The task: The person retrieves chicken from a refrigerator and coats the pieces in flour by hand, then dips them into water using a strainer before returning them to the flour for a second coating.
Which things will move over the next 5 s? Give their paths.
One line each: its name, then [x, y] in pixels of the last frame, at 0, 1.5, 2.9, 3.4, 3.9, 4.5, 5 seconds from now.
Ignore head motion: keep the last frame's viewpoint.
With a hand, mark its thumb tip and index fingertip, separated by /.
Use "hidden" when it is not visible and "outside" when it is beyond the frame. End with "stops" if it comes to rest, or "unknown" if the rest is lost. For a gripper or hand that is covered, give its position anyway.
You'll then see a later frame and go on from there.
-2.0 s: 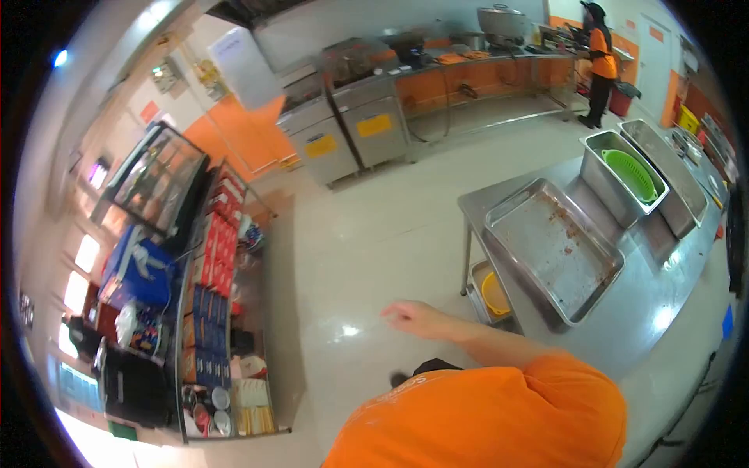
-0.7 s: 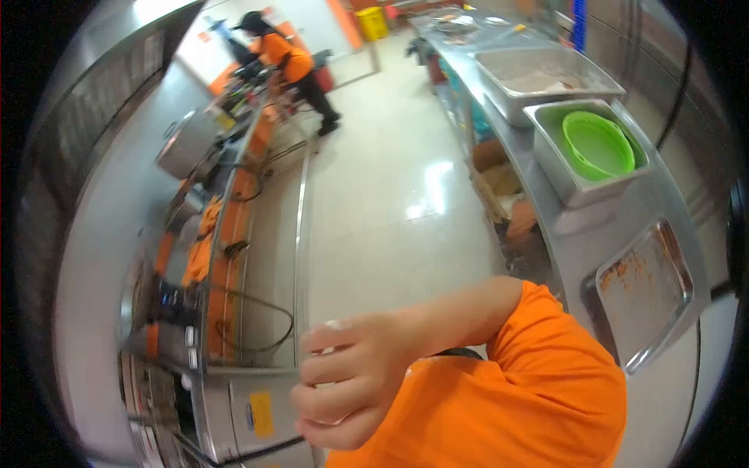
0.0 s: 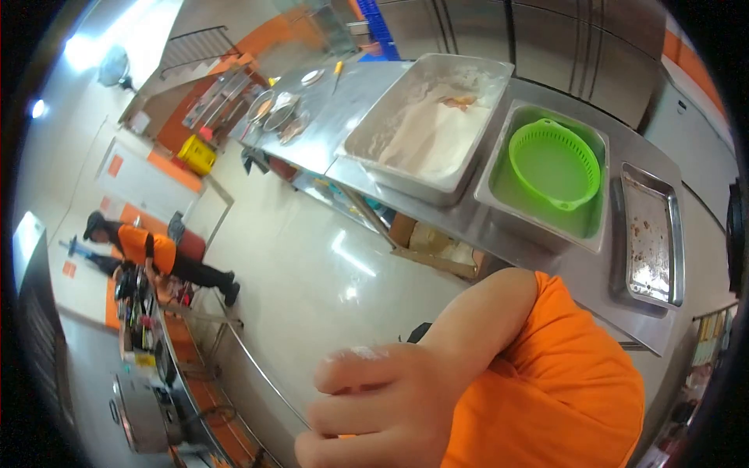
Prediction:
left hand: [357, 388]/[353, 387] [333, 112]/[336, 105] [406, 107]/[409, 98] [390, 105]/[392, 99] [383, 121]/[384, 117] [387, 126]/[387, 122] [347, 129]/[344, 113]
right hand: outside [473, 63]/[476, 65] [420, 82]/[419, 82] [431, 85]/[438, 90] [403, 76]/[418, 87] [382, 75]/[403, 76] [447, 108]/[462, 104]

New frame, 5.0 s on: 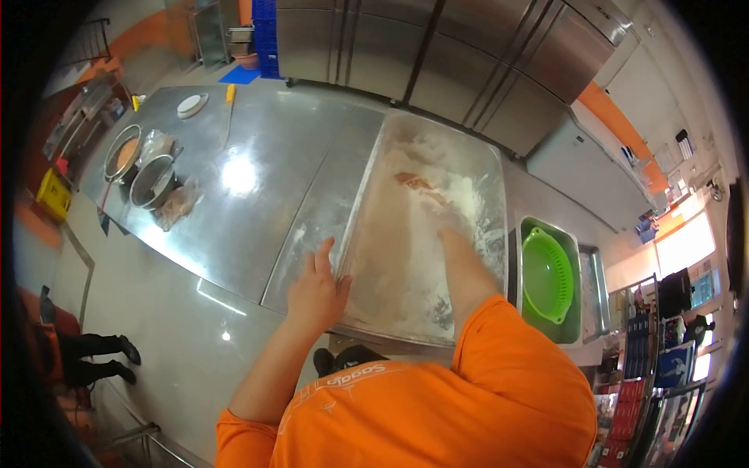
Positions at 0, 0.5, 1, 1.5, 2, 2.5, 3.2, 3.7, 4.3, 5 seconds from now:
large steel flour tub: [421, 228] [388, 229] [410, 201] [348, 191] [361, 208] [367, 216] [383, 220] [389, 229] [393, 230] [389, 235]
floured chicken pieces: [419, 186] [419, 186] [419, 186] [419, 186] [419, 186] [350, 250] hidden hidden [338, 305] [348, 302]
left hand: [345, 277]/[333, 244] [334, 308]/[320, 299] [303, 304]/[300, 293] [167, 259]/[168, 255] [347, 339]/[346, 336] [235, 237]/[230, 228] [293, 258]/[283, 244] [306, 282]/[296, 264] stops
right hand: [428, 202]/[440, 195] [386, 154]/[392, 148] [340, 223]/[346, 220] [385, 255]/[383, 251] [391, 215]/[393, 196] [351, 256]/[345, 235] [400, 303]/[388, 291] [401, 317]/[415, 298] [334, 303]/[333, 303] [333, 298]/[334, 292]

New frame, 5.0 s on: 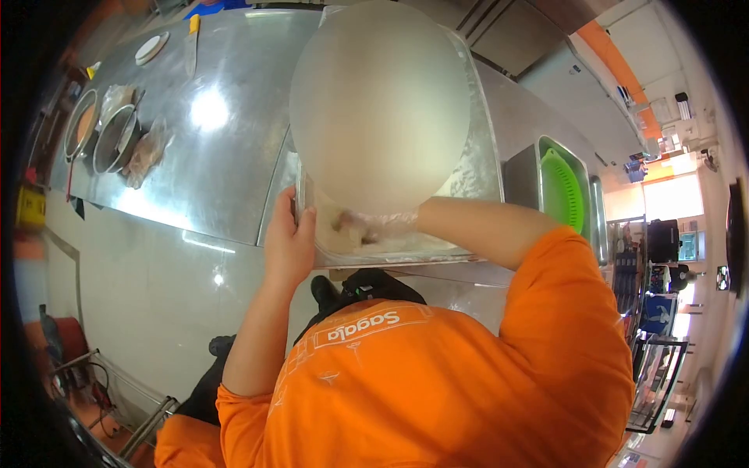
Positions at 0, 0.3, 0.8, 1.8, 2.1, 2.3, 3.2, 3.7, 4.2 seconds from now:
large steel flour tub: [396, 146] [398, 146] [396, 146] [395, 137] [395, 137] [394, 139] [396, 122] [397, 111] [395, 109]
floured chicken pieces: [356, 227] hidden hidden [361, 189] [357, 219] [365, 175] hidden hidden hidden
right hand: [341, 224]/[339, 217] [362, 224]/[349, 206] [386, 217]/[374, 199] [365, 216]/[347, 197] [366, 228]/[356, 220] [361, 188]/[353, 180] [350, 234]/[328, 226] [349, 221]/[326, 197] [344, 204]/[329, 186]

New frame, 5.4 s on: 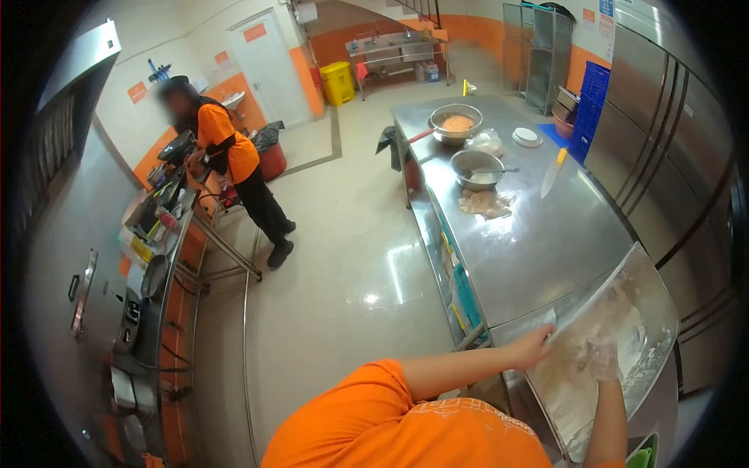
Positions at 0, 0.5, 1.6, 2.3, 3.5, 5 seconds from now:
large steel flour tub: [603, 349] [605, 353] [631, 374] stops
right hand: [580, 352]/[581, 336] [577, 373]/[578, 360] unknown

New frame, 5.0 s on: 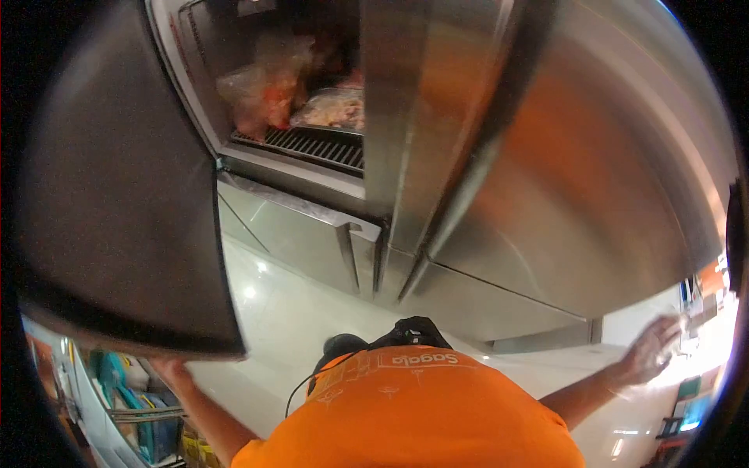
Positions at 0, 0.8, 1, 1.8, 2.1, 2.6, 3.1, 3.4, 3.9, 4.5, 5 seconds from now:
steel refrigerator door: [123, 211] [186, 78] [186, 78] [186, 78] [186, 78] [186, 78] [186, 78] hidden hidden hidden hidden
yellowish plastic bag of chicken: hidden [383, 59] [403, 68] [405, 77] [398, 71] [313, 31] [377, 363] outside hidden hidden hidden
left hand: [172, 352]/[146, 333] [382, 68]/[381, 72] [388, 63]/[386, 65] [402, 86]/[399, 88] [394, 73]/[391, 74] [299, 22]/[302, 20] [357, 360]/[377, 347] outside unknown
right hand: [667, 356]/[677, 328] [573, 443]/[592, 415] outside outside outside outside unknown

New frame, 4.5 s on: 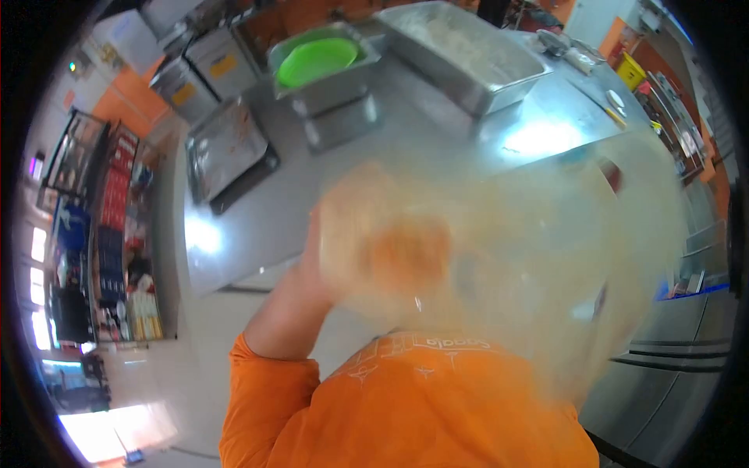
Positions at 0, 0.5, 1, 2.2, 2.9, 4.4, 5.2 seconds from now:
yellowish plastic bag of chicken: [451, 252] outside outside [409, 122] [382, 125] [419, 111] [487, 120]
left hand: [405, 220]/[400, 188] outside outside [392, 147]/[381, 142] [406, 144]/[366, 139] [429, 140]/[415, 131] [464, 131]/[459, 120]
right hand: [649, 289]/[642, 261] [671, 219]/[667, 198] [666, 215]/[662, 197] [641, 103]/[625, 90] [613, 82]/[594, 71] [632, 118]/[615, 106] [622, 108]/[604, 101]

